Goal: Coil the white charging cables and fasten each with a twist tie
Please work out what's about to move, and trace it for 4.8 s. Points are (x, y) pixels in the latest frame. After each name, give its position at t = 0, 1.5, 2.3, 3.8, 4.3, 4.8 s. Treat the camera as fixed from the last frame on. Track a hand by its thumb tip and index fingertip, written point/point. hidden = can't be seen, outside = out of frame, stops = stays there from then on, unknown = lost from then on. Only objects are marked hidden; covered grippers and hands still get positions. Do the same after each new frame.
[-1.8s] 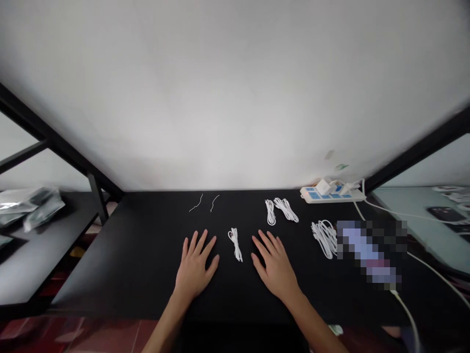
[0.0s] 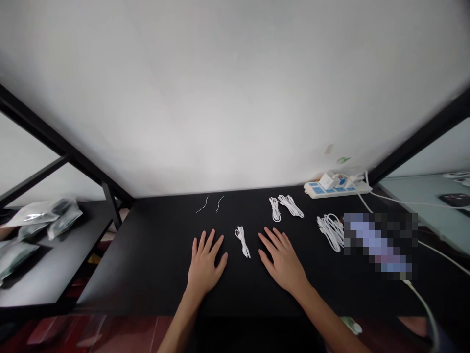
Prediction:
white charging cable: (242, 241) (263, 214) (273, 212) stops
white charging cable: (328, 234) (328, 234) (319, 234) (239, 247) (236, 243) (237, 243)
left hand: (223, 254)/(224, 236) (222, 254)/(224, 236) (223, 254)/(224, 236) (229, 248)/(226, 236) (231, 241)/(230, 230) (234, 242)/(231, 231)
right hand: (261, 250)/(259, 234) (269, 218)/(266, 218) (323, 243)/(324, 245) (244, 241)/(243, 230) (241, 243)/(238, 242) (244, 237)/(245, 230)

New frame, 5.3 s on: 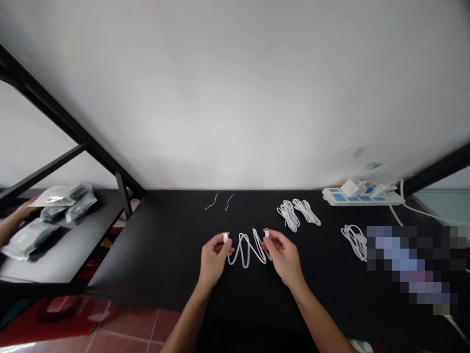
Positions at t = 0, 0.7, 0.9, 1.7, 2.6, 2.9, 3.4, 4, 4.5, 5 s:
white charging cable: (246, 250) (248, 250) (249, 251) (249, 250) (249, 249) (249, 249) (246, 257) (240, 253) (243, 231) (243, 225)
left hand: (231, 239)/(229, 234) (242, 239)/(242, 239) (244, 240)/(243, 243) (246, 248)/(244, 245) (247, 251)/(246, 247) (247, 250)/(247, 247) (205, 239)/(204, 235) (136, 239)/(130, 243) (198, 236)/(193, 232) (206, 238)/(201, 235)
right hand: (264, 236)/(264, 230) (254, 244)/(254, 244) (253, 244)/(253, 247) (255, 249)/(252, 249) (254, 249)/(254, 252) (254, 249)/(254, 252) (294, 246)/(293, 243) (360, 247)/(365, 244) (292, 244)/(293, 241) (282, 244)/(281, 242)

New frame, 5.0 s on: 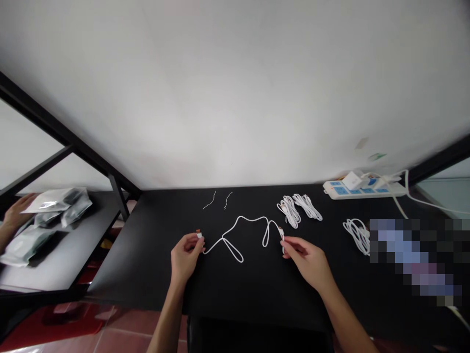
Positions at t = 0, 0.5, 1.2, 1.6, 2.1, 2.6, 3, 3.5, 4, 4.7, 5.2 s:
white charging cable: (242, 224) (243, 223) (243, 222) (242, 222) (243, 222) (242, 220) (242, 221) (248, 225) (253, 231) (258, 242) (254, 242)
left hand: (204, 238)/(200, 235) (204, 239)/(200, 236) (204, 239)/(200, 235) (204, 239)/(200, 236) (204, 239)/(200, 235) (205, 238)/(200, 231) (240, 238)/(219, 219) (242, 243)/(240, 221) (258, 256)/(247, 216) (258, 267)/(266, 239) (250, 257)/(253, 226)
right hand: (283, 242)/(282, 239) (281, 242)/(280, 241) (282, 242)/(280, 241) (282, 243)/(280, 241) (281, 242)/(280, 240) (275, 242)/(274, 238) (257, 232)/(267, 215) (271, 235)/(264, 225) (264, 235)/(263, 226) (256, 231)/(254, 227) (256, 235)/(254, 222)

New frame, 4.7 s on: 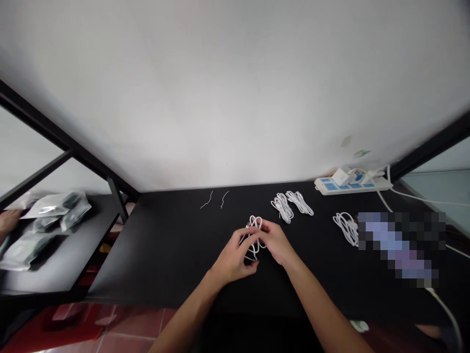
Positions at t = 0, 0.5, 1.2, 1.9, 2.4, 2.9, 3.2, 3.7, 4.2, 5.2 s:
white charging cable: (253, 237) (249, 237) (238, 231) (236, 236) (227, 233) (231, 234) (233, 242) (236, 238) (226, 231) (221, 225)
white twist tie: (223, 199) (223, 199) (223, 199) (223, 199) (223, 199) (223, 199) (223, 199) (223, 199) (223, 199) (216, 220)
left hand: (253, 260)/(260, 233) (245, 252)/(247, 222) (244, 233)/(240, 223) (229, 223)/(236, 224) (226, 222)/(228, 223) (225, 222)/(232, 220) (238, 241)/(236, 234) (234, 242)/(237, 238) (227, 235)/(227, 230) (219, 226)/(218, 218)
right hand: (250, 227)/(249, 223) (251, 231)/(249, 219) (244, 237)/(236, 221) (245, 232)/(243, 224) (234, 243)/(228, 229) (240, 245)/(231, 231) (246, 247)/(235, 235) (240, 235)/(237, 230) (229, 202)/(228, 195) (224, 230)/(224, 230)

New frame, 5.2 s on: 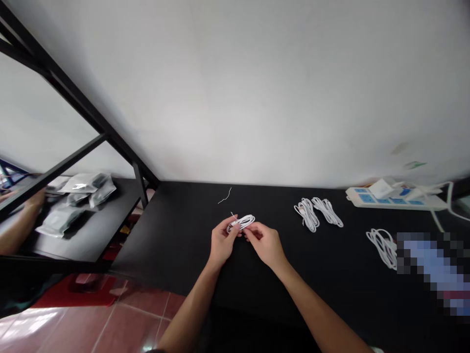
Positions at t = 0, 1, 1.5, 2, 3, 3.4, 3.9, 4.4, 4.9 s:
white charging cable: (242, 224) (238, 223) (238, 229) (240, 238) (251, 238) (253, 238) (259, 232) (261, 234) (261, 237)
white twist tie: (235, 218) (240, 228) (242, 232) (240, 234) (254, 241) (256, 239) (262, 240) stops
left hand: (240, 224)/(238, 216) (239, 222)/(240, 217) (240, 230)/(242, 227) (244, 233)/(246, 226) (251, 246)/(260, 251) (252, 243)/(264, 244) (261, 250)/(271, 244) (262, 251)/(268, 236) (241, 238)/(243, 226)
right hand: (244, 229)/(244, 229) (242, 233)/(237, 240) (240, 231)/(244, 232) (252, 240)/(243, 234) (254, 240)/(258, 247) (265, 240)/(259, 240) (268, 247)/(259, 248) (272, 257)/(266, 242) (287, 243)/(284, 230)

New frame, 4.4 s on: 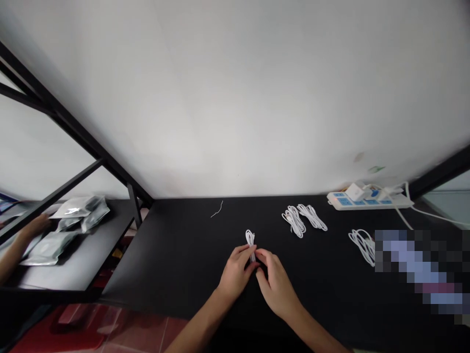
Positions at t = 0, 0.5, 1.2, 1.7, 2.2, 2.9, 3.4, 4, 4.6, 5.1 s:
left hand: (253, 261)/(257, 246) (232, 249)/(233, 238) (228, 249)/(226, 235) stops
right hand: (262, 266)/(255, 251) (274, 251)/(271, 238) (274, 257)/(271, 240) stops

